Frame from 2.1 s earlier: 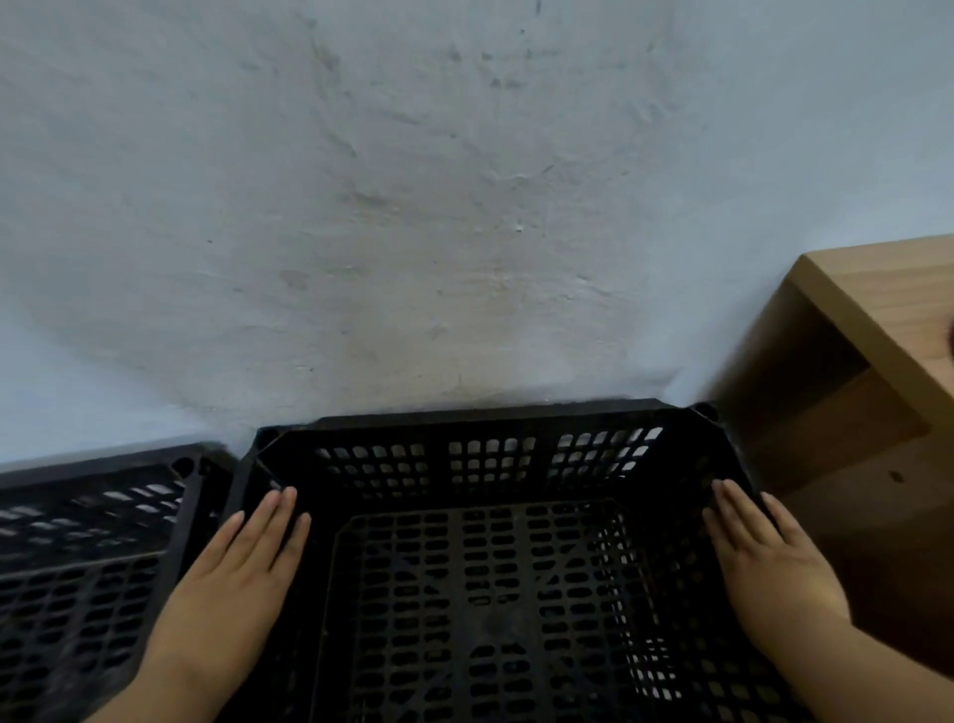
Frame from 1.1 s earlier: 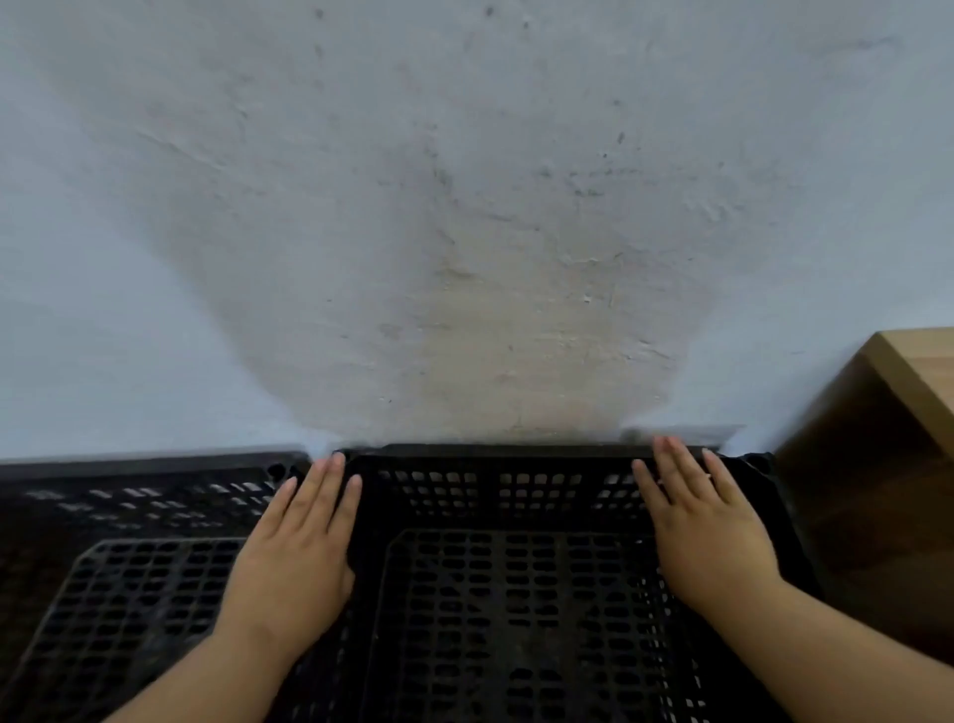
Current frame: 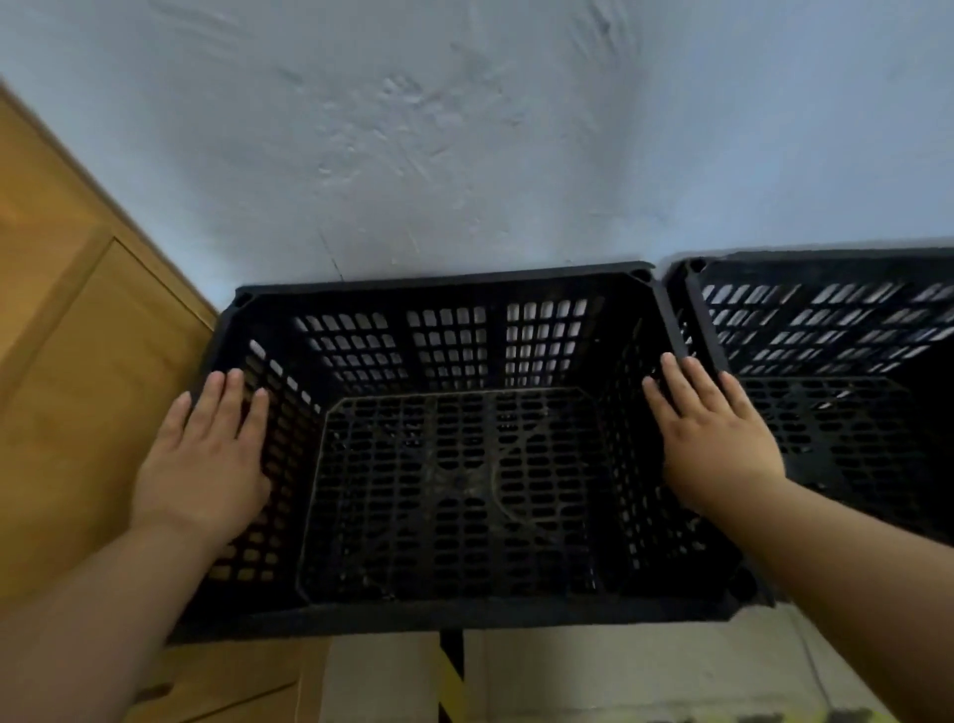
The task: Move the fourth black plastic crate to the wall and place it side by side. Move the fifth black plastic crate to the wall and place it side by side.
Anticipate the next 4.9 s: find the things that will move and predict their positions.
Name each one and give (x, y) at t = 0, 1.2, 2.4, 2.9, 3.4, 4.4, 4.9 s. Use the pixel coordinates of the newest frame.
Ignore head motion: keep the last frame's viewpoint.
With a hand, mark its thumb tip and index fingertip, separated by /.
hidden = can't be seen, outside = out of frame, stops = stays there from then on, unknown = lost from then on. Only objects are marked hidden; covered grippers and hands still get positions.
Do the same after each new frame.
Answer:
black perforated plastic crate: (459, 455) (454, 445) (461, 474) (457, 464) (454, 475) (582, 389) (582, 389)
black perforated plastic crate: (842, 388) (842, 388) (842, 388) (842, 388) (842, 388) (842, 388) (867, 427)
left hand: (272, 448)/(254, 366) (212, 454)/(222, 384) (212, 459)/(223, 390) (217, 457)/(219, 389) (229, 471)/(226, 395) (728, 402)/(733, 310) (710, 377)/(729, 306)
right hand: (664, 425)/(650, 358) (663, 423)/(658, 367) (680, 450)/(674, 385) (675, 431)/(665, 368) (663, 424)/(658, 359) outside outside

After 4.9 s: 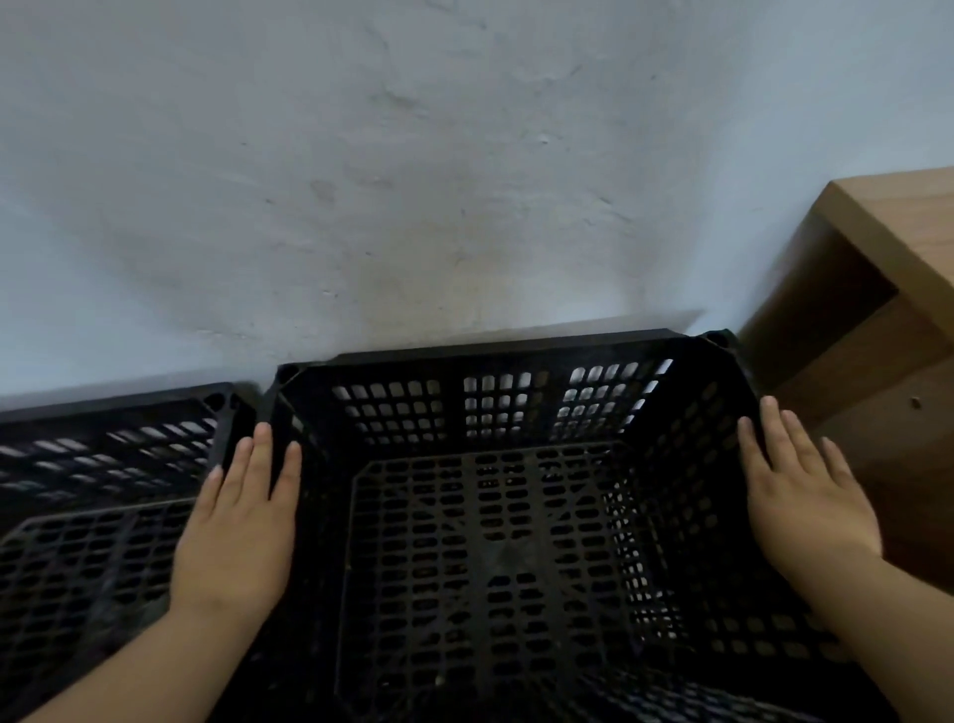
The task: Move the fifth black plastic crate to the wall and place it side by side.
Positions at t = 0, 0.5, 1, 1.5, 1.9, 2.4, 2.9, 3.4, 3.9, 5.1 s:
black perforated plastic crate: (510, 529) (536, 550) (574, 664) (614, 715) hidden outside outside outside outside outside
left hand: (272, 510)/(283, 430) (258, 516)/(281, 410) (51, 576)/(125, 394) unknown
right hand: (765, 474)/(752, 404) (881, 474)/(880, 391) outside unknown

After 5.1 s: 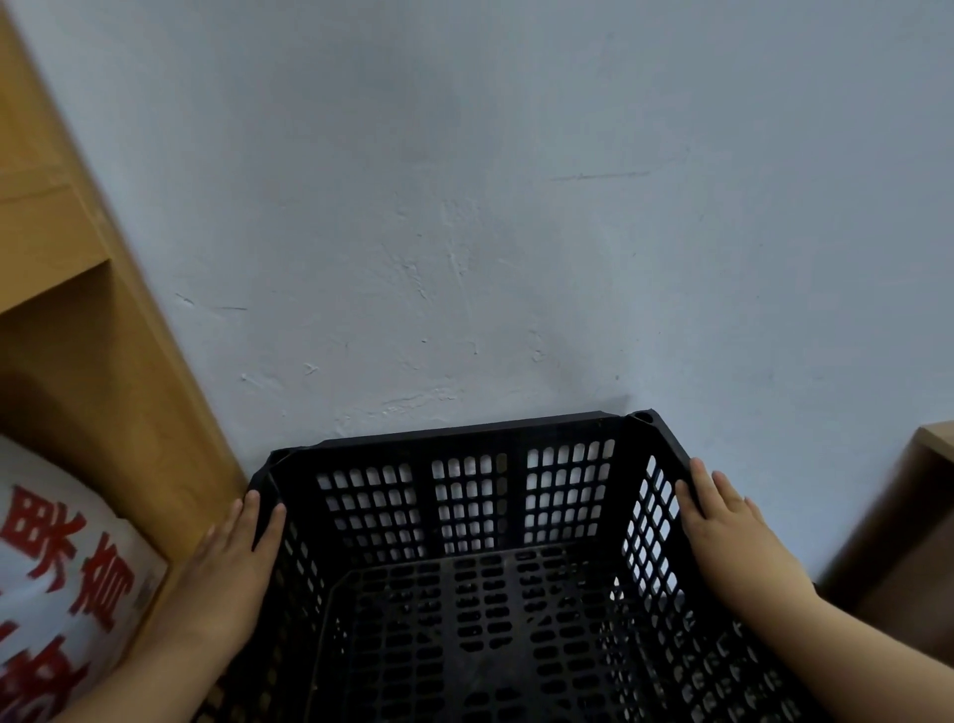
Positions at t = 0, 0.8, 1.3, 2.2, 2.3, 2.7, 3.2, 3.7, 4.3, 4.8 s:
black perforated plastic crate: (484, 596) (484, 605) (485, 608) (482, 608) (481, 607) (480, 607) (482, 606) (482, 608) (477, 596) (614, 597)
left hand: (243, 579)/(277, 486) (247, 581)/(271, 486) (246, 579)/(278, 482) (245, 582)/(265, 489) (244, 583)/(265, 488) (244, 574)/(270, 482) (239, 576)/(266, 483) (240, 577)/(270, 482) (248, 569)/(275, 476) (356, 543)/(352, 454)
right hand: (700, 536)/(681, 468) (698, 524)/(679, 458) (701, 523)/(680, 458) (693, 525)/(678, 459) (693, 528)/(679, 460) (696, 517)/(673, 453) (695, 521)/(673, 455) (694, 525)/(678, 457) (680, 523)/(674, 452) (700, 471)/(726, 419)

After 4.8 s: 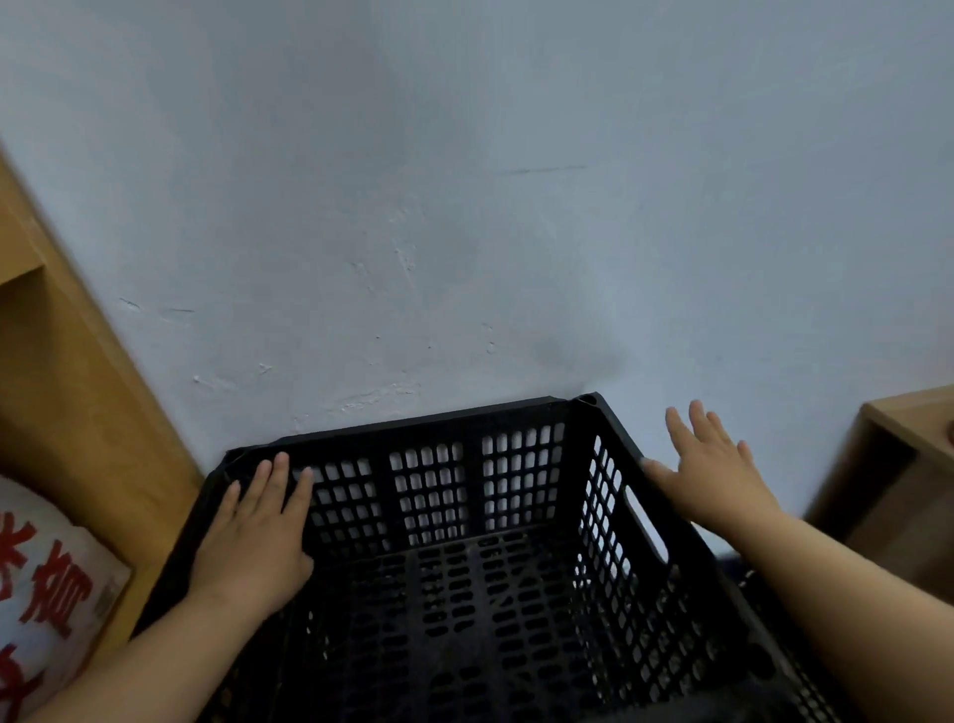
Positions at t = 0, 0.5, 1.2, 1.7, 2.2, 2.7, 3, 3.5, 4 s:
black perforated plastic crate: hidden (723, 659) (723, 659) (723, 659) (735, 666) outside outside outside hidden
left hand: (313, 537)/(307, 451) (671, 446)/(658, 371) (684, 641)/(658, 588) (607, 685)/(591, 634) (607, 709)/(599, 642) outside/(653, 687) outside outside unknown
right hand: (644, 452)/(669, 402) (863, 463)/(872, 412) (860, 603)/(841, 557) (812, 638)/(798, 595) (833, 653)/(811, 595) outside/(909, 626) outside outside outside

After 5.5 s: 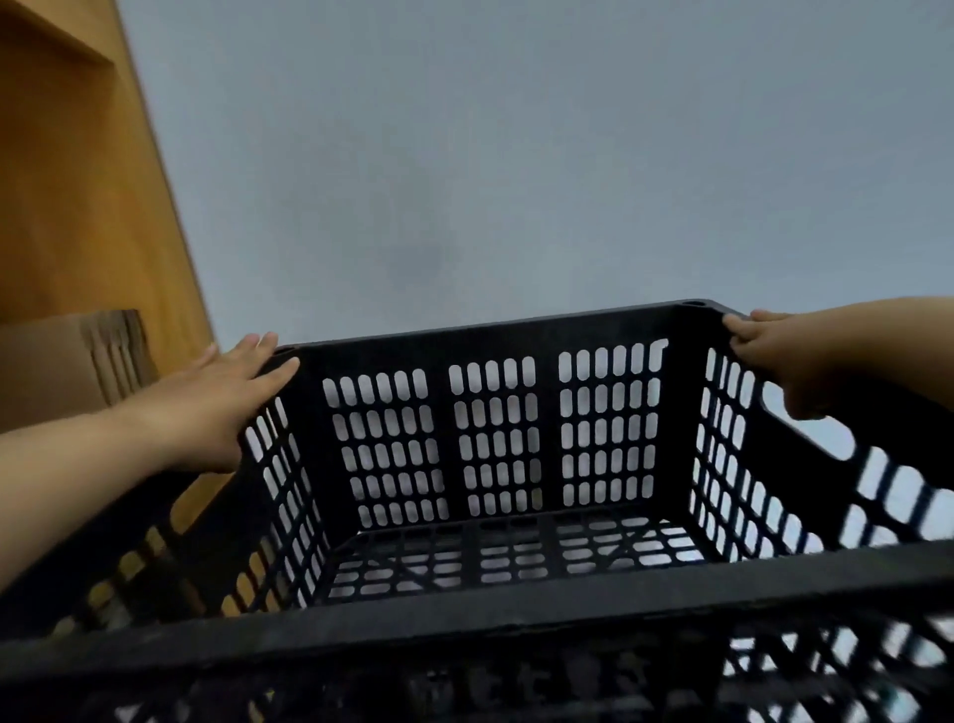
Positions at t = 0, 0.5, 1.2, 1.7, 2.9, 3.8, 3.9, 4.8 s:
black perforated plastic crate: (499, 544) (476, 578) (459, 602) (470, 612) (455, 626) (460, 632) (462, 633) (458, 599)
left hand: (230, 440)/(299, 342) (254, 503)/(308, 422) (243, 555)/(279, 440) (225, 546)/(258, 443) (208, 553)/(244, 448) (209, 557)/(253, 452) (209, 556)/(252, 452) (214, 550)/(258, 448)
right hand: (790, 405)/(730, 324) (724, 465)/(676, 390) (752, 481)/(692, 399) (740, 454)/(688, 393) (702, 433)/(674, 379) (721, 456)/(669, 400) (721, 457)/(669, 400) (710, 449)/(668, 397)

